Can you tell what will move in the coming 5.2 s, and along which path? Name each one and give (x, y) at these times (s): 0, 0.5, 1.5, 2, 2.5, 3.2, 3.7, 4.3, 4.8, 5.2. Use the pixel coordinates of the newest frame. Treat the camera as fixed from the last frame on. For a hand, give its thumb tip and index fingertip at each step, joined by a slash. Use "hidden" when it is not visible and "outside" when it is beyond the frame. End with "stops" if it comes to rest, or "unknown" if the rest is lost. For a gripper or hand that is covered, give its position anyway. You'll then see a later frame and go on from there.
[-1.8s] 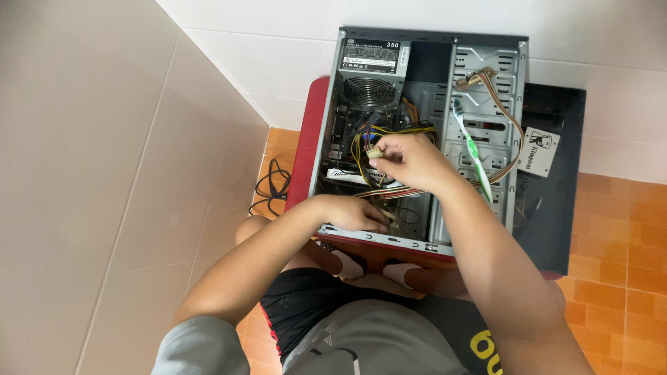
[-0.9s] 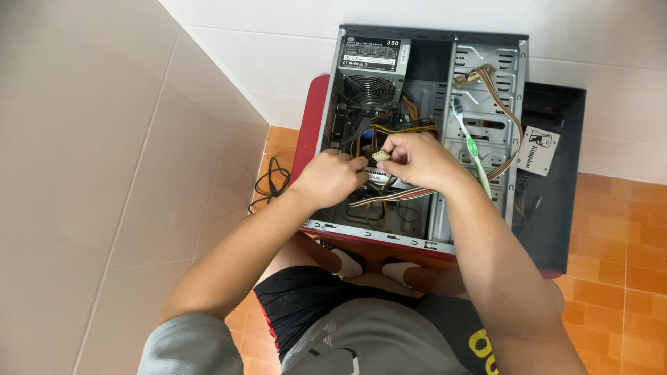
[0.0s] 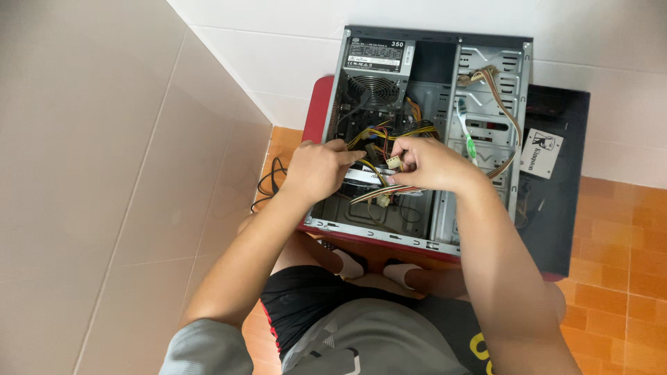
yellow and black power cable: (357, 136) (354, 137) (356, 135) (347, 111) (372, 115) (477, 100) (490, 101) (487, 114) (473, 125) (478, 126)
power lead with white connector: (394, 162) (393, 165) (401, 178) (404, 171) (427, 172) stops
black SATA cable: hidden hidden hidden (372, 194) (372, 194) (372, 194) (362, 200) (406, 228) (417, 213) (415, 193)
left hand: (349, 162)/(359, 159) (370, 177)/(365, 173) (365, 163)/(364, 161) (333, 103)/(344, 108) (352, 114)/(368, 130) (361, 155)/(342, 135) (393, 196)/(389, 195) (429, 244)/(429, 223) (425, 239)/(429, 222) (425, 228)/(426, 214)
right hand: (395, 184)/(394, 163) (393, 183)/(390, 165) (400, 208)/(402, 185) (391, 189)/(395, 180) (418, 131)/(410, 115) (476, 106)/(457, 111) (499, 104)/(478, 105) (529, 108)/(490, 102) (506, 110)/(462, 119) (502, 109)/(479, 115)

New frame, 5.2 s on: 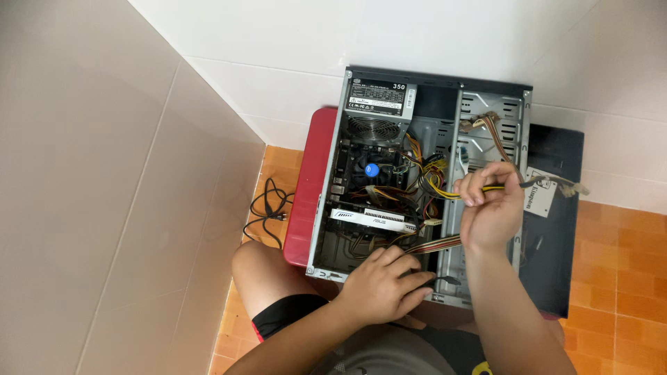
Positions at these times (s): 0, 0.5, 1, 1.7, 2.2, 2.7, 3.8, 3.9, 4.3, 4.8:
yellow and black power cable: (486, 189) (469, 191) (490, 186) (491, 181) (486, 182) (489, 184) (476, 184) (477, 185) (472, 183) (503, 183)
power lead with white connector: (432, 222) (432, 222) (432, 222) (432, 222) (432, 222) (432, 222) (432, 222) (432, 222) (433, 223) (397, 202)
black SATA cable: (430, 279) (425, 259) (398, 270) (401, 279) (399, 281) (408, 237) (426, 240) (418, 239) (383, 231) (383, 231)
left hand: (432, 290)/(432, 274) (423, 283)/(429, 262) (397, 271)/(405, 265) (397, 255)/(405, 254) (398, 253)/(402, 237) (398, 211)/(397, 202) (401, 213)/(396, 180) (421, 228)/(424, 209) (429, 231)/(429, 223) (399, 204)/(406, 201)
right hand: (510, 174)/(486, 179) (460, 182)/(441, 195) (526, 175)/(485, 184) (536, 176)/(486, 171) (528, 178)/(477, 173) (529, 183)/(477, 175) (501, 178)/(454, 179) (500, 177)/(453, 180) (494, 175)/(450, 178) (538, 188)/(494, 167)

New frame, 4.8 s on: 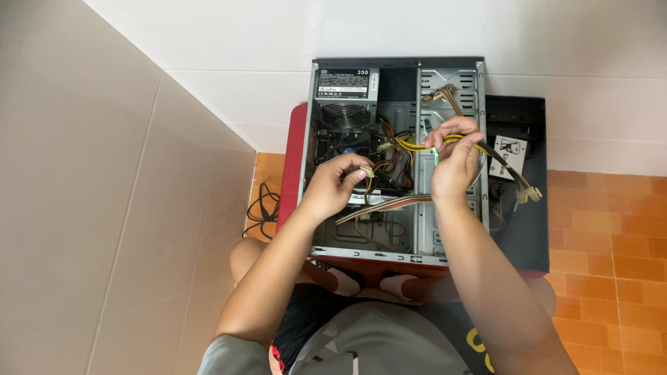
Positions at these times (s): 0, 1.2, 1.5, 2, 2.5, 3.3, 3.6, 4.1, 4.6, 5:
yellow and black power cable: (454, 138) (365, 197) (352, 209) (348, 178) (348, 172) (337, 191) (335, 191) (331, 185) (325, 174) (324, 174)
power lead with white connector: (367, 172) hidden hidden (360, 198) stops
multicolored main power cable bundle: (404, 167) (404, 167) (404, 167) (404, 167) (404, 167) (404, 167) (402, 164) (396, 146) (401, 144) (393, 131)
left hand: (368, 172)/(373, 168) (395, 182)/(399, 177) (380, 240)/(381, 232) (331, 198)/(337, 193) (325, 191)/(332, 186) (311, 191)/(324, 187) (308, 190)/(323, 186) (306, 186)/(320, 183) (313, 187)/(323, 182) (340, 187)/(343, 182)
right hand: (483, 136)/(446, 126) (344, 208)/(342, 200) (342, 225)/(339, 203) outside/(439, 374) (424, 368)/(413, 363) (403, 203)/(402, 196) (404, 172)/(404, 164) (393, 169)/(395, 165) (393, 151)/(400, 146) (379, 143)/(386, 143)

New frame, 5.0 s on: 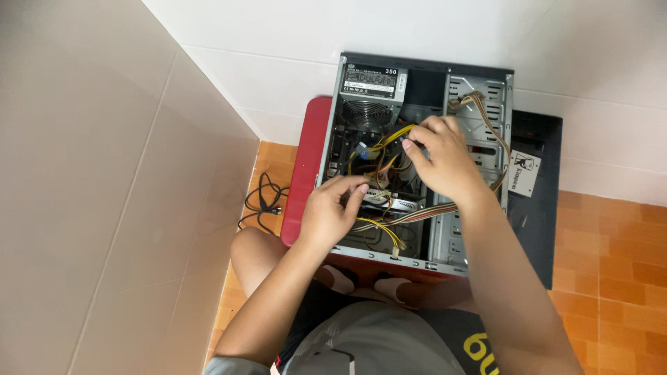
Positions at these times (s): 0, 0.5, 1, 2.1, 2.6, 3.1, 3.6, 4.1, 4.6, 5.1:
yellow and black power cable: (350, 172) (348, 154) stops
multicolored main power cable bundle: (419, 135) (426, 131) (428, 133) (438, 133) (440, 135) (445, 135) (440, 140) (439, 138) (442, 147) (440, 137)
left hand: (366, 187)/(369, 182) (385, 178)/(382, 164) (379, 172)/(386, 166) (381, 158)/(390, 156) (392, 174)/(391, 169) (392, 165)/(390, 164) (396, 163)/(394, 160) (389, 151)/(390, 155) (388, 152)/(387, 155) (392, 154)/(392, 158)
right hand: (406, 146)/(413, 146) (412, 140)/(421, 143) (418, 136)/(418, 141) (427, 148)/(444, 130) (436, 152)/(446, 113) (440, 159)/(482, 100) (454, 140)/(471, 94) (437, 148)/(458, 95) (436, 173)/(474, 108) (441, 151)/(463, 114)

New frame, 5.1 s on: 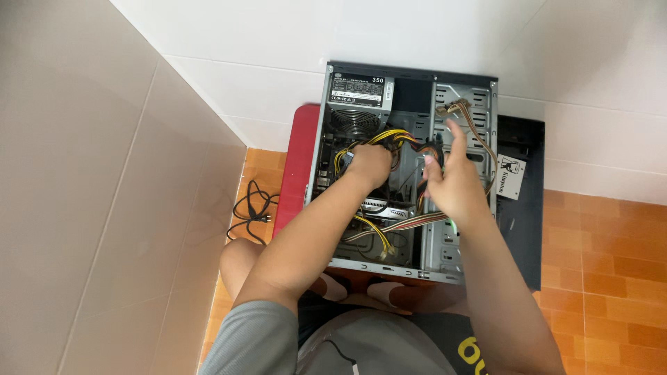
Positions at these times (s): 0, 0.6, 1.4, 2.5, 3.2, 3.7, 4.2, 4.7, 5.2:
multicolored main power cable bundle: (429, 146) (422, 138) (417, 142) (423, 132) (403, 139) (411, 134) (419, 132) (417, 136) (412, 138)
left hand: (381, 161)/(381, 164) (385, 176)/(376, 170) (380, 174)/(373, 173) (385, 176)/(376, 170) (379, 172)/(372, 168) stops
right hand: (431, 160)/(452, 123) (420, 157)/(445, 114) (406, 150)/(439, 119) (394, 164)/(395, 161) (395, 161)/(398, 171) (395, 164)/(396, 174) (399, 163)/(402, 175) (395, 164)/(398, 175) (390, 164)/(393, 174)

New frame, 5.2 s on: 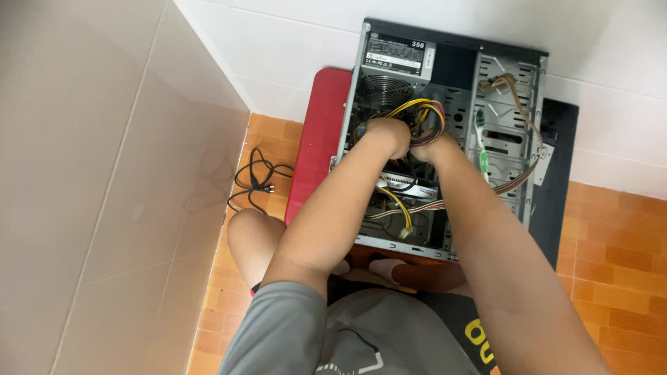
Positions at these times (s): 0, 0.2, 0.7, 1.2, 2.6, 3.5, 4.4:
right hand: (411, 139)/(413, 149) (411, 139)/(411, 149) (409, 145)/(410, 154) (411, 142)/(411, 149) (413, 147)/(411, 152) (411, 146)/(408, 150) (437, 181)/(425, 167)

